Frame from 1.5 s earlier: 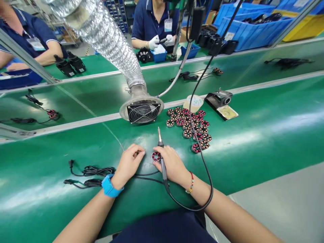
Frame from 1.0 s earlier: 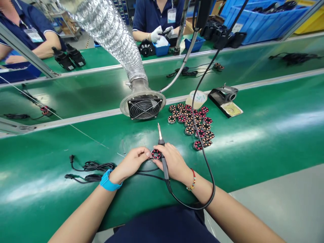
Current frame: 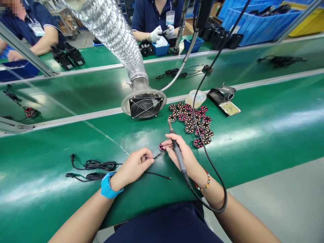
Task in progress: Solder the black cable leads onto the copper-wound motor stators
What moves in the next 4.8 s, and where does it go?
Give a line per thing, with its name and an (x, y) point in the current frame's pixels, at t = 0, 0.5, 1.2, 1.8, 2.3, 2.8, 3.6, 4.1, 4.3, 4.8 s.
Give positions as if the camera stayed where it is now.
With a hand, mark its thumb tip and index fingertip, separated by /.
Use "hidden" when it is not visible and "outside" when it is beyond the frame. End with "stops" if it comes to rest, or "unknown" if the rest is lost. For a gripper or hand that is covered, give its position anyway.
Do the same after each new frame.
soldering iron: (178, 153) (178, 154) (177, 155) (181, 157) (199, 169) (195, 169) (184, 164) (168, 150) (170, 153) (168, 154)
bundled black power cable: (100, 165) (102, 164) (104, 164) (99, 164) (106, 160) (108, 160) (105, 162) (101, 164) (100, 164) (95, 164)
left hand: (153, 159)/(153, 161) (151, 155)/(153, 156) (156, 150)/(155, 161) (156, 150)/(154, 153) (155, 148)/(155, 152) (155, 149)/(156, 152) (155, 148)/(156, 152) (155, 149)/(155, 151) (154, 148)/(154, 148) (154, 148)/(153, 150)
right hand: (168, 148)/(165, 136) (162, 150)/(165, 137) (161, 153)/(166, 139) (168, 150)/(166, 139) (178, 157)/(175, 155) (176, 159)/(171, 156) (170, 155)/(168, 144) (162, 147)/(155, 137) (162, 149)/(157, 139) (161, 150)/(155, 141)

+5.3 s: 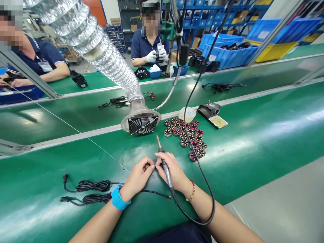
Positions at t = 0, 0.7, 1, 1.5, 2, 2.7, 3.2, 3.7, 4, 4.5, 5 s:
soldering iron: (166, 170) (168, 168) (167, 167) (188, 181) (193, 191) (192, 192) (193, 193) (190, 190) (181, 181) (167, 168) (167, 172)
bundled black power cable: (94, 186) (97, 184) (99, 183) (100, 183) (103, 181) (103, 181) (102, 182) (102, 182) (101, 183) (100, 184) (103, 183)
right hand: (159, 164)/(154, 155) (161, 164)/(156, 154) (159, 162)/(155, 154) (173, 170)/(170, 162) (173, 179)/(170, 177) (173, 178)/(170, 177) (173, 179)/(170, 177) (172, 177)/(169, 172) (166, 168)/(160, 159) (159, 162)/(154, 154) (160, 166)/(155, 157)

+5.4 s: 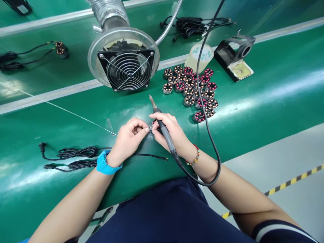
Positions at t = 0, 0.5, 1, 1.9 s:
soldering iron: (167, 135) (170, 133) (167, 132) (200, 157)
right hand: (155, 129)/(149, 118) (160, 128)/(151, 117) (156, 126)/(148, 117) (175, 145)/(173, 141)

